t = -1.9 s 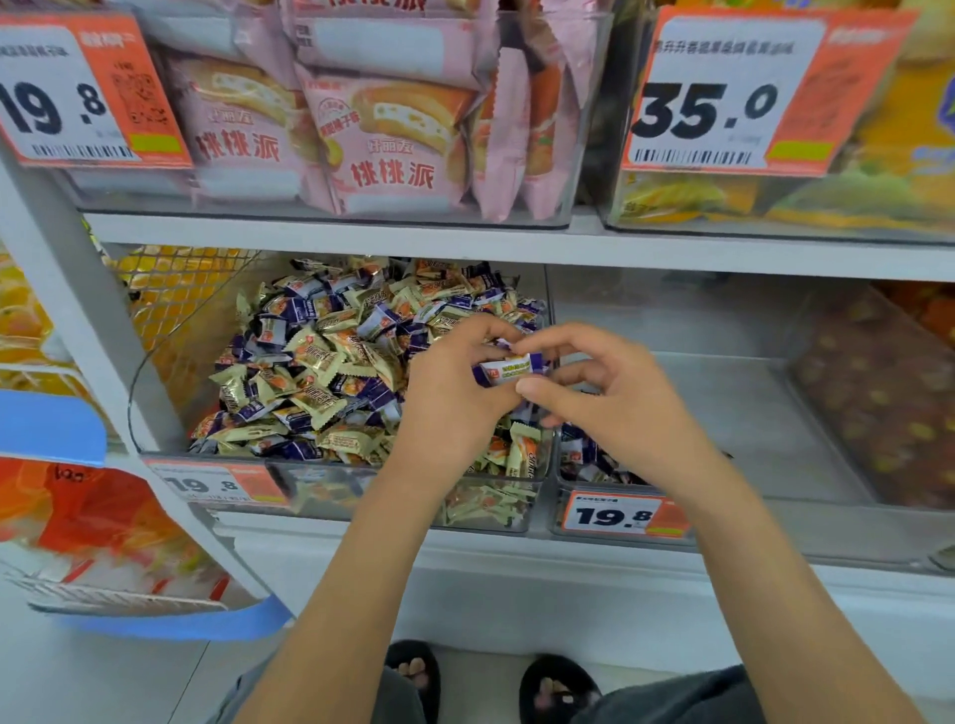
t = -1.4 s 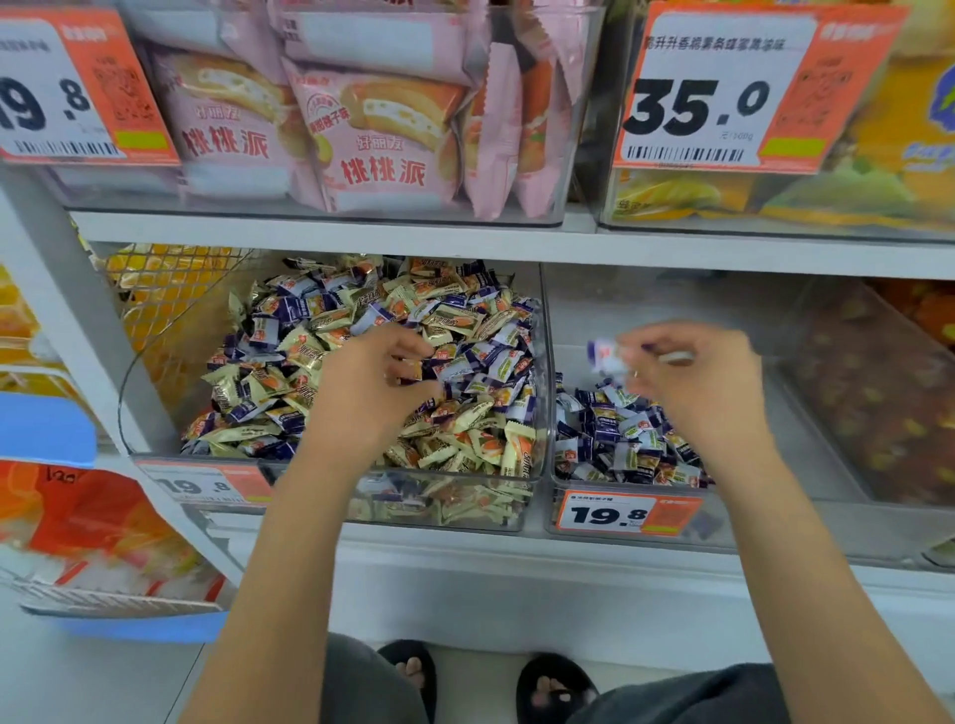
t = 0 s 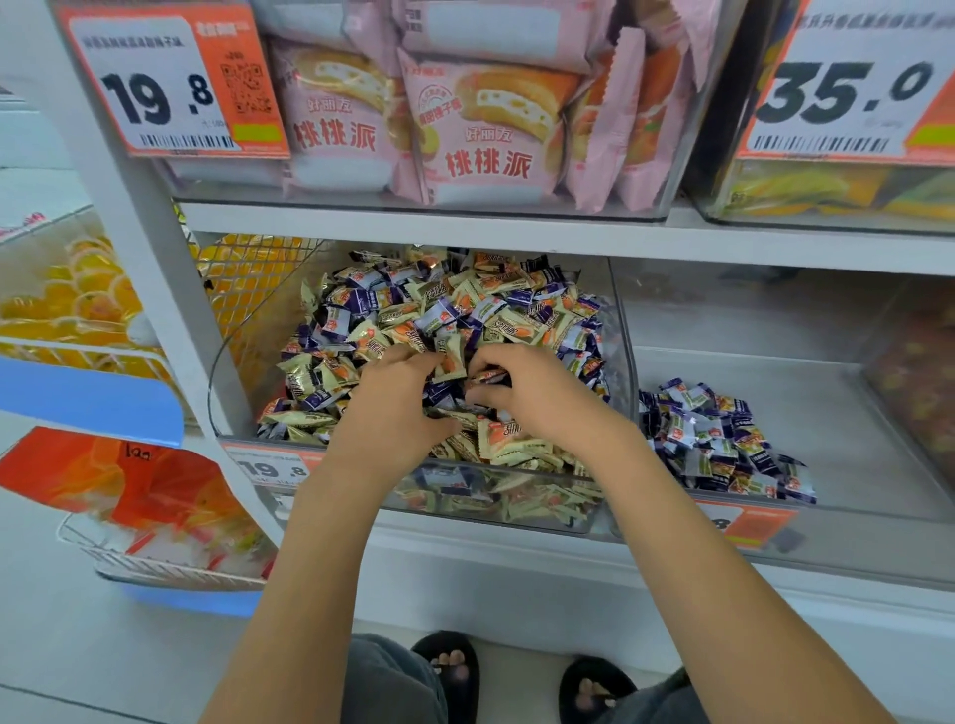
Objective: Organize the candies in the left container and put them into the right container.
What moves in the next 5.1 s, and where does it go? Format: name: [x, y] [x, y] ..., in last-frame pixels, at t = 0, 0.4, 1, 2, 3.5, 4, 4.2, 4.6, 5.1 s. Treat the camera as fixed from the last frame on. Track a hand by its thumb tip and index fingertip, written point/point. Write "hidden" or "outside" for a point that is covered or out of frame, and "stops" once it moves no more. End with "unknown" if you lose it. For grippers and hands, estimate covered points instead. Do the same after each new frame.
purple wrapped candy: [489, 381] [627, 319] hidden hidden hidden hidden hidden hidden hidden
bunch of purple wrapped candies: hidden hidden [583, 392] [647, 331] hidden hidden hidden hidden hidden
purple wrapped candy: hidden hidden hidden hidden hidden [525, 384] [528, 342] [591, 322] [617, 329]
left hand: [462, 421]/[443, 344] [492, 391]/[491, 353] [569, 421]/[595, 335] [682, 341]/[693, 320] [514, 411]/[535, 379] [542, 403]/[546, 379] [555, 354]/[554, 340] [609, 325]/[613, 314] [648, 331]/[638, 317]
right hand: [462, 388]/[465, 377] [602, 310]/[604, 300] [662, 352]/[651, 324] [688, 327]/[671, 305] [643, 336]/[620, 324] [639, 352]/[619, 343] [643, 345]/[625, 333] [567, 403]/[598, 262] [625, 360]/[610, 311]

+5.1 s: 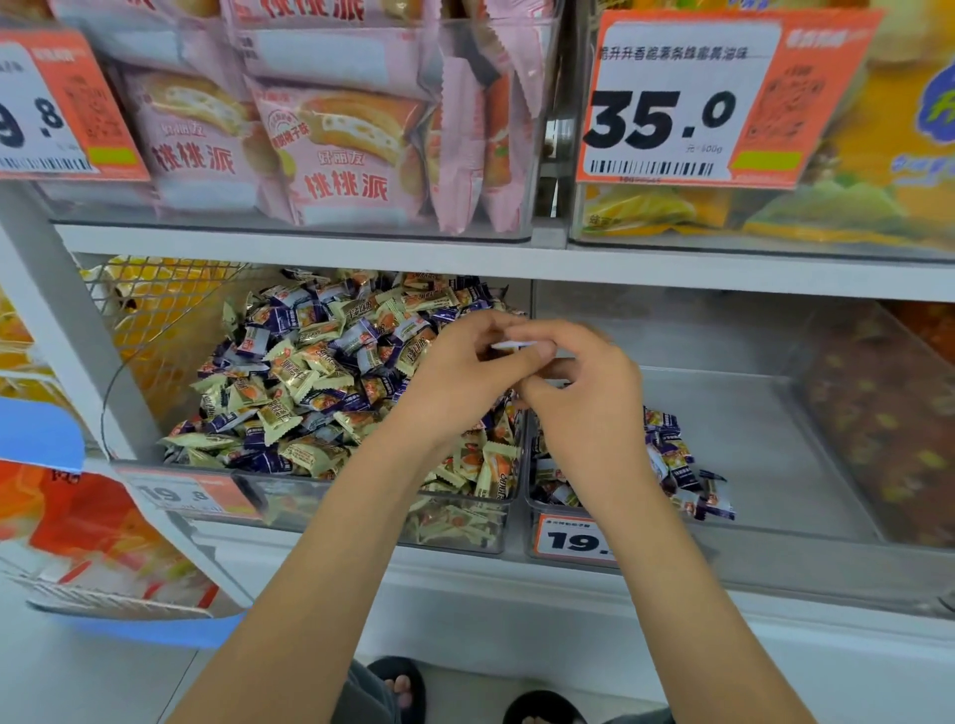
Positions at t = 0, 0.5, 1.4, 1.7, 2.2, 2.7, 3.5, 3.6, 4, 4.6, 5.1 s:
purple wrapped candy: [512, 346] [538, 364] hidden hidden hidden hidden hidden hidden hidden hidden hidden
purple wrapped candy: hidden hidden [468, 389] [525, 345] hidden hidden hidden hidden hidden hidden hidden
purple wrapped candy: hidden hidden hidden hidden hidden hidden [492, 357] [510, 359] [608, 353] hidden hidden
left hand: [541, 348]/[537, 334] [545, 376]/[529, 304] [495, 415]/[484, 388] [534, 372]/[526, 331] [415, 426]/[440, 405] [445, 437]/[477, 401] [522, 379]/[513, 387] [542, 375]/[524, 390] [602, 387]/[585, 309] [516, 435]/[515, 350] [512, 409]/[511, 387]
right hand: [522, 378]/[500, 329] [525, 388]/[508, 344] [570, 388]/[564, 366] [520, 366]/[522, 297] [566, 379]/[554, 351] [541, 383]/[531, 358] [473, 434]/[462, 317] [483, 414]/[477, 321] [592, 363]/[581, 334] [563, 380]/[554, 355] [545, 386]/[534, 361]

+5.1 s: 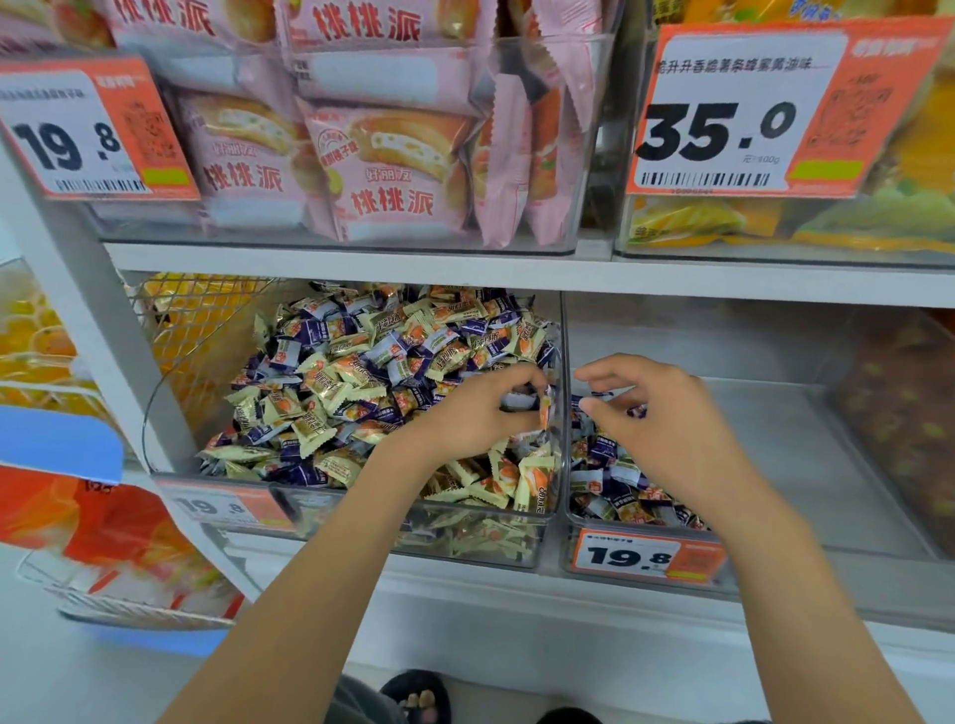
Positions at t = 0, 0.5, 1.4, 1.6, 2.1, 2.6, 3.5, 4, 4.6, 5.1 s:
purple wrapped candy: hidden hidden hidden hidden [524, 438] [496, 388] hidden hidden hidden hidden
purple wrapped candy: hidden hidden hidden hidden hidden hidden hidden [547, 366] [578, 349] hidden
left hand: [545, 421]/[543, 398] [524, 430]/[547, 413] [600, 417]/[663, 342] [520, 404]/[542, 371] [506, 454]/[548, 429] [515, 404]/[509, 386] [551, 381]/[531, 323] [541, 387]/[543, 344] [532, 412]/[532, 343] [515, 442]/[548, 397]
right hand: [581, 397]/[569, 373] [588, 393]/[573, 373] [704, 375]/[679, 337] [701, 374]/[671, 351] [641, 378]/[614, 359] [636, 370]/[611, 347] [576, 353]/[573, 344] [555, 402]/[540, 351] [598, 352]/[585, 340] [635, 379]/[623, 358]

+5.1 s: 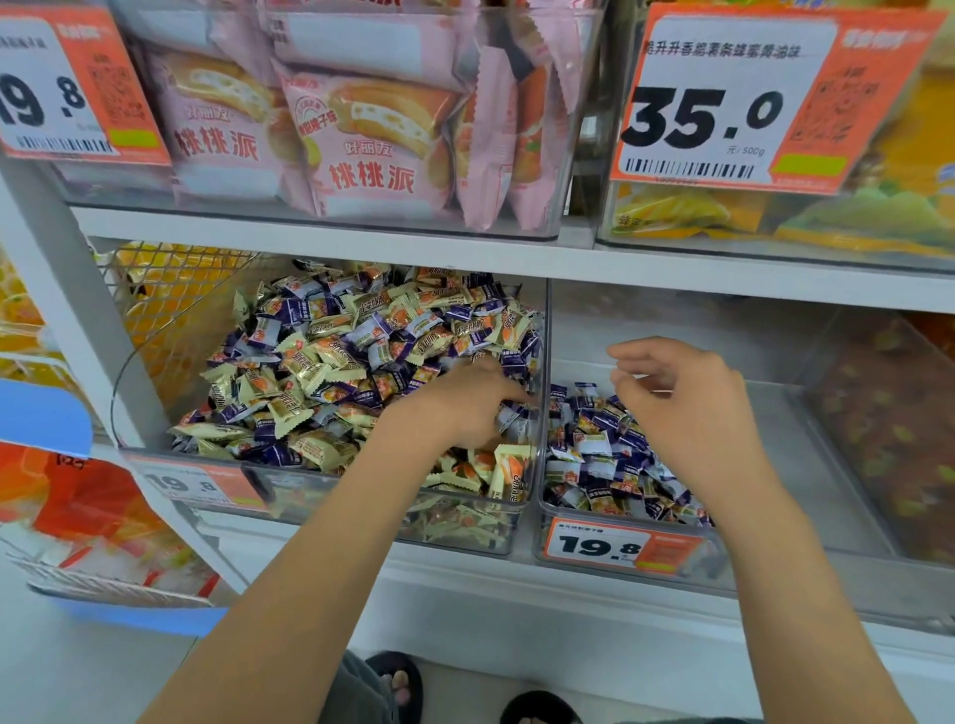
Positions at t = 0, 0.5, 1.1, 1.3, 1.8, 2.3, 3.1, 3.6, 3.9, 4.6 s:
bunch of purple wrapped candies: hidden [482, 418] [470, 372] [476, 350] [560, 332] hidden hidden hidden hidden hidden
left hand: [495, 430]/[530, 387] [479, 433]/[506, 420] [485, 390]/[489, 364] [495, 369]/[489, 341] [583, 347]/[587, 322] [560, 370]/[620, 362] [366, 464]/[377, 453] [361, 463]/[373, 452] [362, 460]/[374, 449] [312, 444]/[334, 437]
right hand: [615, 371]/[604, 349] [608, 384]/[598, 360] [598, 390]/[584, 365] [586, 370]/[570, 346] [525, 401]/[576, 323] [684, 391]/[648, 360] [426, 487]/[375, 429] [474, 405]/[430, 381] [415, 434]/[375, 401] [393, 421]/[343, 396]

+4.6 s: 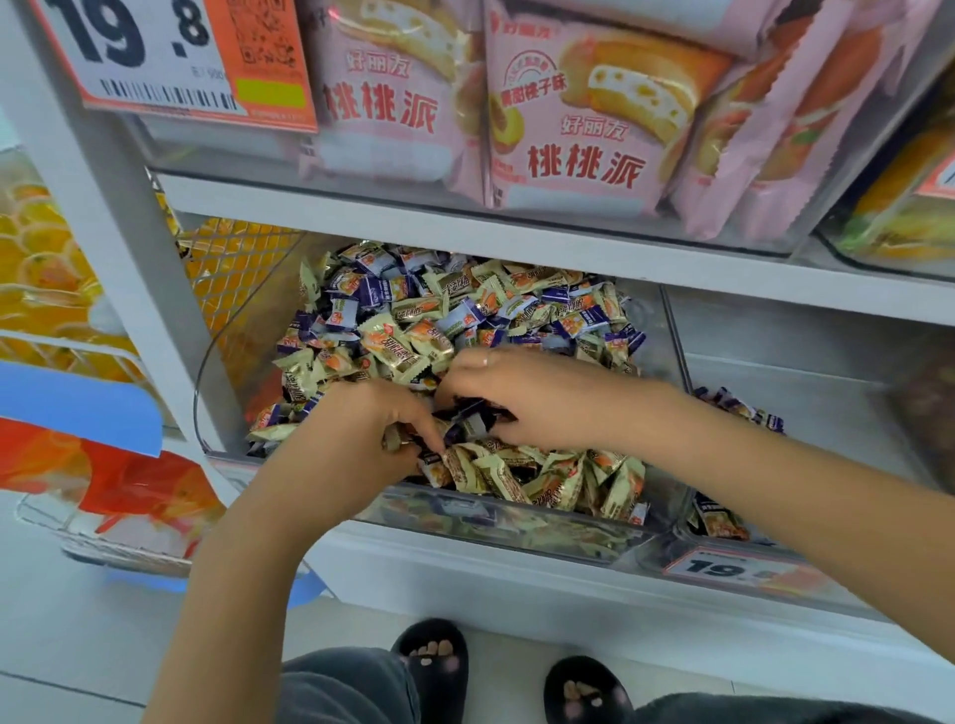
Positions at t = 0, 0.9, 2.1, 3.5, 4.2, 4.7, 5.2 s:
handful of purple wrapped candies: [472, 417] [469, 420] [806, 372] hidden hidden hidden hidden
handful of purple wrapped candies: hidden hidden hidden [436, 415] [613, 306] [787, 389] hidden
left hand: [415, 451]/[447, 449] [436, 445]/[431, 422] [454, 354]/[447, 347] [385, 369]/[391, 357] [468, 375]/[482, 371] [516, 409]/[528, 404] [433, 422]/[449, 417]
right hand: [492, 423]/[436, 394] [469, 430]/[443, 397] [751, 355]/[770, 341] [418, 429]/[407, 376] [575, 304]/[577, 301] [752, 352]/[747, 361] [636, 389]/[613, 383]

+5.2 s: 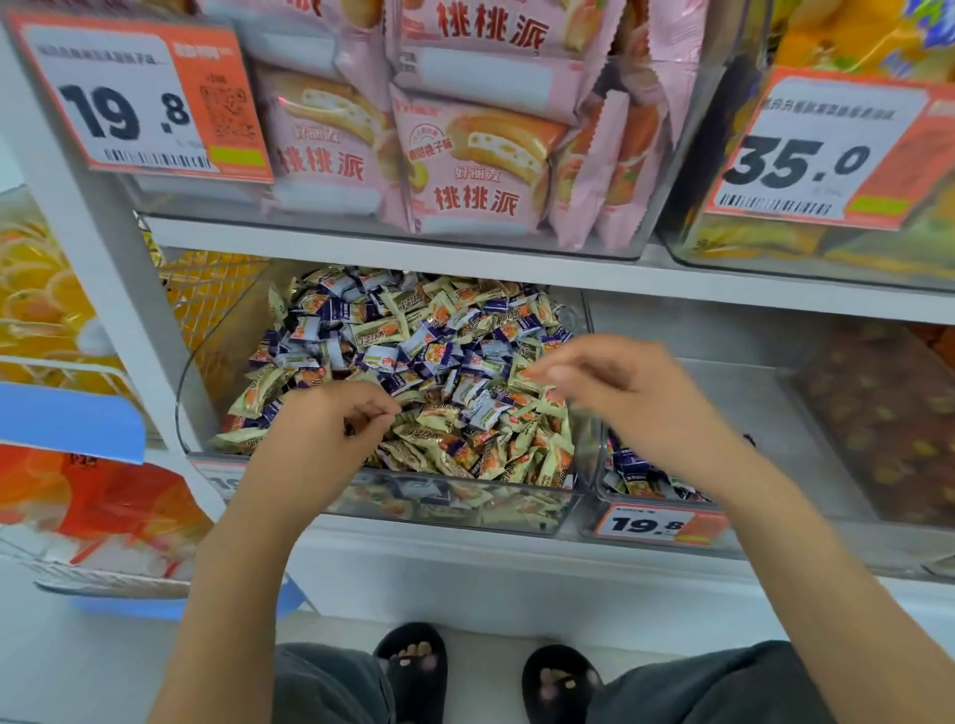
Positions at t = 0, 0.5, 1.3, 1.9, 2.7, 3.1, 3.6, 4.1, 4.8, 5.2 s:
purple wrapped candy: hidden [466, 436] [539, 340] hidden hidden hidden hidden hidden hidden hidden
purple wrapped candy: hidden hidden hidden hidden hidden [543, 476] [551, 462] [662, 410] hidden hidden
bunch of gold wrapped candies: hidden hidden hidden [546, 461] [466, 404] [463, 412] [465, 412] [466, 413] hidden hidden
left hand: [387, 415]/[401, 410] [412, 449]/[410, 452] [414, 412]/[422, 417] [544, 493]/[564, 458] [480, 431]/[487, 399] [472, 437]/[479, 408] [473, 436]/[479, 406] [479, 439]/[483, 413] [534, 477]/[562, 446] [543, 489]/[562, 469]
right hand: [544, 370]/[524, 366] [444, 464]/[419, 438] [509, 347]/[490, 334] [634, 349]/[613, 333] [533, 442]/[504, 445] [561, 479]/[527, 472] [557, 461]/[542, 469] [666, 417]/[650, 400] [691, 412]/[673, 401] [674, 416]/[670, 405]

